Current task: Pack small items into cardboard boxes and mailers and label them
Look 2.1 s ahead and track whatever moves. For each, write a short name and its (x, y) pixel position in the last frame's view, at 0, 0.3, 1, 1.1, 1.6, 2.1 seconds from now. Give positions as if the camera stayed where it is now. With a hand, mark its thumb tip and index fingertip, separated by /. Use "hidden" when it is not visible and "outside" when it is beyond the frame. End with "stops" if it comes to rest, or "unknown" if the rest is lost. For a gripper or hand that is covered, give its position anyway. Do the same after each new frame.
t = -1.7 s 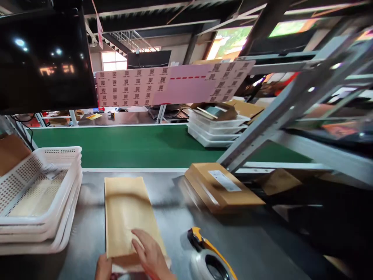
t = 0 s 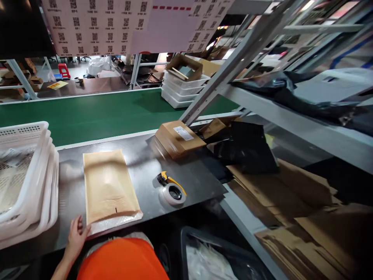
tan padded mailer: hidden (111, 190) (109, 187) (108, 187) (108, 184) (107, 184)

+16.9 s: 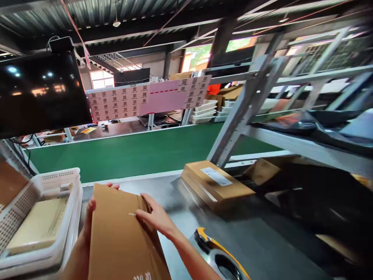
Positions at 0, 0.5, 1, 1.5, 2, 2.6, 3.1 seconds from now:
brown cardboard box: (122, 237) (130, 233) (131, 245) (143, 250) (142, 252) (133, 260) (127, 263)
yellow tape dispenser: (219, 257) (219, 257) (219, 257) (213, 253) (182, 231) (150, 245) (148, 244)
left hand: (93, 195)/(110, 184) (102, 202)/(110, 196) (107, 203)/(108, 195) (117, 243)/(123, 234) (121, 242)/(125, 236) (122, 228)/(129, 238) unknown
right hand: (136, 209)/(139, 194) (148, 201)/(137, 200) (152, 205)/(143, 199) (211, 252)/(209, 241) (187, 238)/(175, 216) (162, 252)/(141, 235) (156, 251)/(142, 238)

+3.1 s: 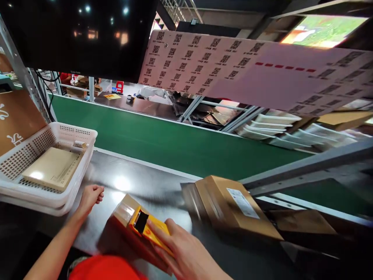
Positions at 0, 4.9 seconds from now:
brown cardboard box: (125, 237) (120, 221)
yellow tape dispenser: (150, 232) (168, 217)

